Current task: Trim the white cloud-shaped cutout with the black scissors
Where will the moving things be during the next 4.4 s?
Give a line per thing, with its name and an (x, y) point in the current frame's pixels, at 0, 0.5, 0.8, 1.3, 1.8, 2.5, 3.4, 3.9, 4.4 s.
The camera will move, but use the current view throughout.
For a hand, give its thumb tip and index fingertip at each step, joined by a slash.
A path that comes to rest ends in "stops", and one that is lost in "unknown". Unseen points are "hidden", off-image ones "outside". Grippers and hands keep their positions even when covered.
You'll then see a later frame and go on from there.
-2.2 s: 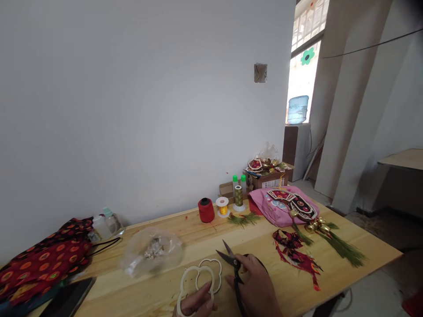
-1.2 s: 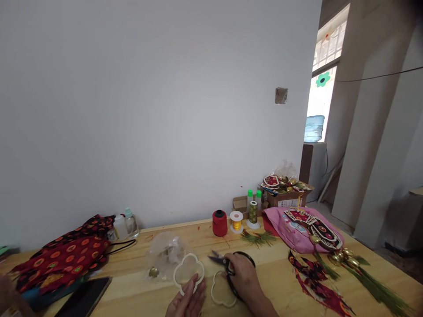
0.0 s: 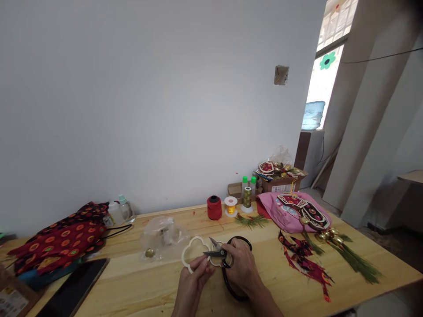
black scissors: (225, 256) (231, 250) (225, 260) (225, 259) (226, 258) (224, 261) (226, 257) (226, 256) (228, 253)

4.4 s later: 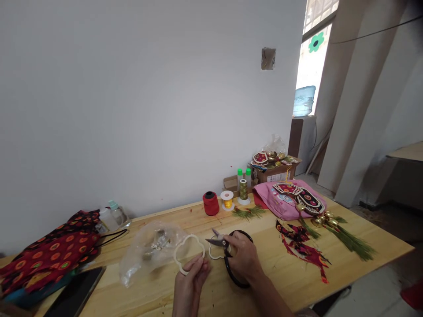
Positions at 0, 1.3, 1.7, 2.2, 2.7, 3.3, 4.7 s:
black scissors: (227, 247) (224, 254) (232, 239) (215, 247) (213, 255) (219, 253) (227, 243)
white cloud-shaped cutout: (190, 254) (189, 253) (190, 255) (197, 246) (198, 254) (191, 261) (202, 249)
left hand: (205, 259)/(203, 254) (204, 258)/(203, 258) (205, 259)/(203, 257) (207, 254)/(208, 251) (189, 249)/(200, 241) (186, 251)/(183, 233) (206, 250)/(201, 235)
right hand: (230, 251)/(223, 240) (229, 256)/(221, 247) (230, 245)/(224, 232) (213, 249)/(206, 235) (215, 251)/(205, 246) (215, 250)/(211, 241) (214, 241)/(219, 237)

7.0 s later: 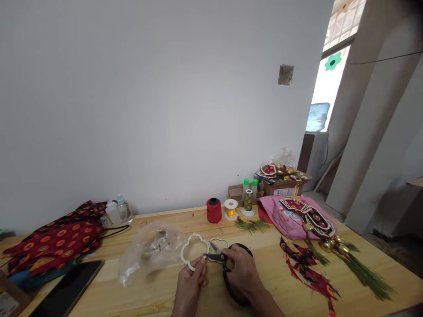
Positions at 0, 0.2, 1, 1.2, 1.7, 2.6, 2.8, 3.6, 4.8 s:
white cloud-shaped cutout: (195, 251) (194, 253) (194, 254) (195, 253) (194, 254) (201, 255) (203, 256) (194, 253) (194, 254)
left hand: (207, 257)/(208, 265) (206, 258)/(207, 266) (205, 259)/(208, 259) (205, 261)/(209, 261) (205, 262)/(208, 260) (211, 263)/(211, 268) (212, 266)/(212, 270) (204, 259)/(208, 260) (204, 260)/(209, 263)
right hand: (229, 264)/(221, 258) (230, 265)/(222, 256) (229, 263)/(223, 256) (230, 266)/(223, 256) (231, 267)/(223, 256) (220, 258)/(215, 246) (217, 260)/(212, 247) (230, 273)/(222, 262) (233, 270)/(224, 259)

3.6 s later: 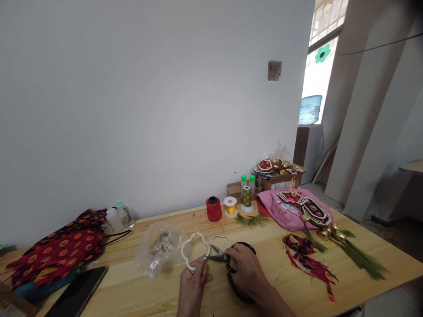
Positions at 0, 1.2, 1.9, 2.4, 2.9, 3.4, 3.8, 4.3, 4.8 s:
black scissors: (228, 262) (229, 259) (231, 256) (237, 245) (226, 252) (224, 254) (231, 261) (231, 256) (229, 261)
white cloud-shaped cutout: (196, 251) (196, 252) (193, 253) (196, 255) (205, 253) (203, 251) (198, 250) stops
left hand: (206, 256)/(210, 257) (206, 257)/(211, 260) (201, 259)/(207, 259) (205, 262)/(211, 265) (208, 263)/(210, 272) (214, 257)/(217, 271) (212, 255)/(214, 269) (211, 255)/(211, 269) (211, 257)/(210, 268)
right hand: (233, 268)/(225, 258) (235, 264)/(226, 255) (236, 261)/(227, 249) (238, 248)/(232, 237) (213, 250)/(212, 240) (214, 253)/(215, 246) (236, 268)/(229, 257) (234, 264)/(228, 255) (231, 266)/(224, 256)

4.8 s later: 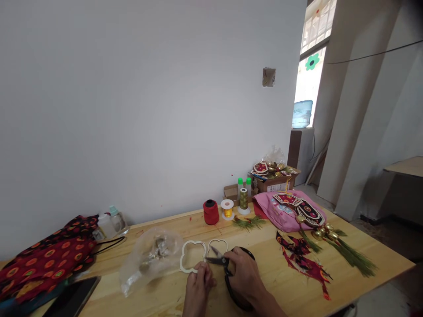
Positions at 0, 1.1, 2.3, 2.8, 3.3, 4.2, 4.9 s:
black scissors: (226, 264) (223, 261) (223, 260) (224, 254) (214, 257) (232, 247) (226, 247)
white cloud-shaped cutout: (194, 257) (194, 254) (193, 256) (193, 255) (199, 257) (199, 258) (204, 253)
left hand: (208, 261)/(207, 273) (206, 260)/(208, 273) (204, 259)/(206, 274) (203, 259)/(206, 273) (212, 263)/(212, 271) (212, 264)/(215, 279) (214, 259)/(219, 265)
right hand: (229, 269)/(221, 260) (229, 263)/(223, 255) (229, 264)/(222, 255) (229, 261)/(222, 252) (213, 255)/(209, 239) (232, 246)/(226, 236) (214, 243)/(216, 236)

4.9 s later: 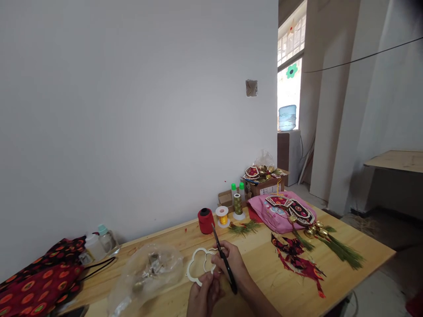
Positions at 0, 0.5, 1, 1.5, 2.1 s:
black scissors: (223, 257) (227, 270) (225, 269) (224, 260) (221, 273)
white cloud-shaped cutout: (202, 266) (197, 263) (195, 264) (190, 266) (188, 272)
left hand: (211, 272)/(217, 277) (210, 266)/(212, 283) (207, 264)/(208, 285) (201, 270)/(209, 269) (201, 274)/(206, 278)
right hand: (211, 255)/(213, 247) (231, 277)/(225, 268) (229, 273)/(224, 266) (229, 269)/(222, 259) (224, 277)/(219, 268)

